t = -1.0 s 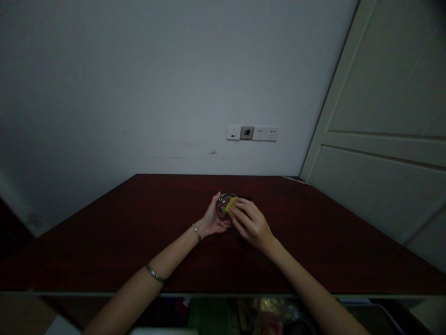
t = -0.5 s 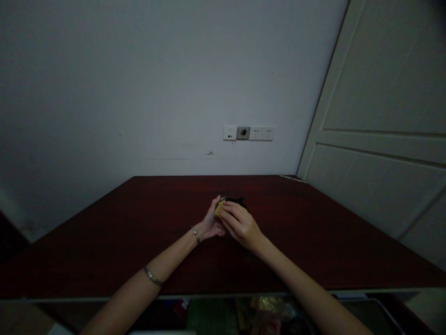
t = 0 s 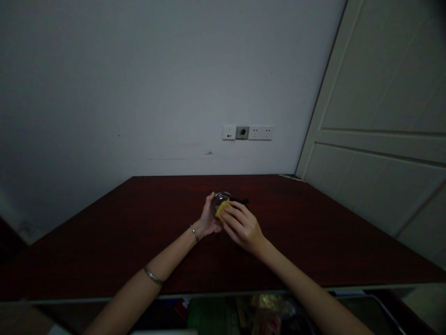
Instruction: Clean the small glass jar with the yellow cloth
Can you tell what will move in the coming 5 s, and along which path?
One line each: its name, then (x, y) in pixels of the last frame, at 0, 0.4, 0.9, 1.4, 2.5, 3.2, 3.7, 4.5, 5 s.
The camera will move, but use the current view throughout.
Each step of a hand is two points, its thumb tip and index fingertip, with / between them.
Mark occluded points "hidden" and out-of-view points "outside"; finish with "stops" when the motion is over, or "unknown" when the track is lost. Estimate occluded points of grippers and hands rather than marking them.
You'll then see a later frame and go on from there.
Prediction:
yellow cloth with black trim: (223, 210) (218, 208) (223, 200) (217, 205) (222, 201) (224, 204) (224, 206) (229, 198) (231, 207)
right hand: (227, 223)/(220, 213) (220, 222)/(212, 215) (226, 214)/(217, 205) (220, 220)/(211, 212) (226, 214)/(218, 207) (228, 217)/(220, 209) (230, 220)/(221, 212) (234, 205)/(227, 198) (237, 219)/(230, 211)

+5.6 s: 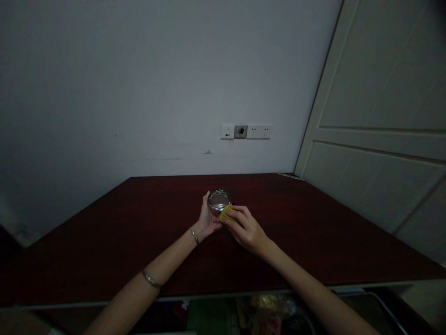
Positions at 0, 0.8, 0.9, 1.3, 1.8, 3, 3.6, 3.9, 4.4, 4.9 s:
small round glass jar: (220, 203) (220, 208) (221, 208) (221, 207) (218, 205) (217, 204) (211, 194) (213, 194) (214, 195) (220, 202)
yellow cloth with black trim: (226, 213) (212, 210) (214, 205) (227, 198) (216, 200) (219, 198) (238, 198) (228, 217) (225, 222) (225, 222)
right hand: (230, 226)/(221, 219) (217, 219)/(209, 214) (219, 214)/(211, 209) (232, 207)/(225, 200) (221, 209)/(213, 203) (224, 210)/(215, 202) (237, 196)/(231, 192) (223, 212)/(219, 210) (220, 214)/(215, 210) (227, 211)/(222, 194)

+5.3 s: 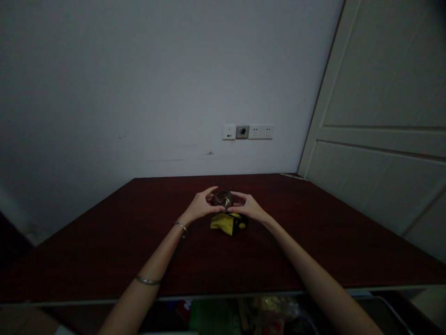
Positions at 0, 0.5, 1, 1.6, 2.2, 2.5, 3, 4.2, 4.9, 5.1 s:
small round glass jar: (223, 200) (223, 199) (253, 198) (283, 200) (284, 201) stops
left hand: (223, 209)/(219, 188) (223, 212)/(217, 184) (256, 209)/(247, 185) (289, 212)/(275, 187) (288, 213)/(275, 189) (288, 213)/(274, 190) (288, 214)/(276, 195) (228, 193)/(221, 191) (214, 204)/(212, 200) (213, 205)/(212, 200)
right hand: (229, 211)/(225, 193) (228, 213)/(228, 193) (261, 210)/(257, 192) (291, 211)/(286, 195) (290, 213)/(285, 197) (289, 213)/(284, 197) (288, 213)/(284, 198) (246, 200)/(240, 198) (236, 206)/(235, 201) (236, 206)/(235, 201)

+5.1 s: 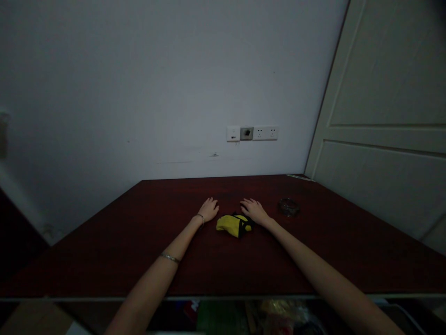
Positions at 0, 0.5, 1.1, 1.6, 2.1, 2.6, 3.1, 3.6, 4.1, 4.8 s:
small round glass jar: (289, 207) (289, 207) (289, 207) (289, 207) (289, 204) (290, 204) (262, 192) (206, 191) (187, 207) (189, 210)
left hand: (219, 207)/(218, 202) (218, 207)/(216, 201) (257, 210)/(250, 183) (293, 217)/(278, 188) (291, 215)/(278, 189) (291, 215)/(276, 189) (261, 202)/(250, 178) (202, 201)/(197, 176) (182, 217)/(182, 190) (184, 222)/(183, 195)
right hand: (242, 208)/(240, 203) (246, 199)/(242, 194) (308, 190)/(314, 178) (300, 213)/(305, 189) (295, 214)/(299, 189) (295, 214)/(299, 188) (265, 201)/(272, 177) (206, 201)/(216, 176) (188, 216)/(196, 189) (189, 223)/(197, 193)

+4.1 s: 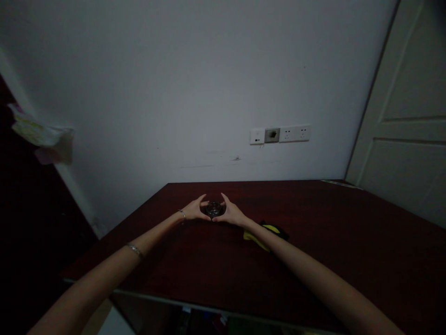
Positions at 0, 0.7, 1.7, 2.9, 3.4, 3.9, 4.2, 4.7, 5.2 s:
yellow cloth with black trim: (265, 236) (265, 236) (263, 236) (252, 222) (232, 241) (238, 246) (239, 246) (240, 243) (238, 240)
left hand: (209, 220)/(207, 193) (210, 226)/(208, 198) (226, 212)/(229, 192) (250, 235)/(249, 230) (208, 241)/(208, 242) (198, 256)/(217, 250) (211, 246)/(214, 242) (212, 243)/(211, 242) (209, 241)/(211, 237)
right hand: (215, 220)/(222, 192) (216, 227)/(222, 197) (271, 262)/(259, 245) (277, 207)/(269, 200) (257, 231)/(249, 225) (279, 251)/(265, 251) (271, 242)/(260, 233) (270, 236)/(266, 236) (267, 233)/(260, 229)

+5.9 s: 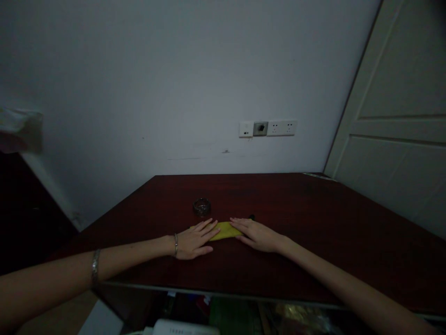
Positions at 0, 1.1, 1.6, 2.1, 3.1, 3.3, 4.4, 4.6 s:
yellow cloth with black trim: (224, 231) (189, 227) (189, 227) (189, 227) (189, 227) (188, 227) (204, 212) (203, 211)
left hand: (210, 251)/(220, 231) (167, 224)/(173, 218) (208, 195)/(207, 193) (241, 215)/(242, 211) (201, 200)/(203, 201) (185, 210)/(186, 211) (186, 213)/(186, 209) (188, 211)/(188, 201)
right hand: (239, 240)/(229, 225) (215, 225)/(210, 216) (235, 211)/(230, 208) (244, 213)/(240, 210) (217, 230)/(216, 218) (211, 224)/(214, 224) (224, 209)/(219, 207) (221, 205)/(215, 201)

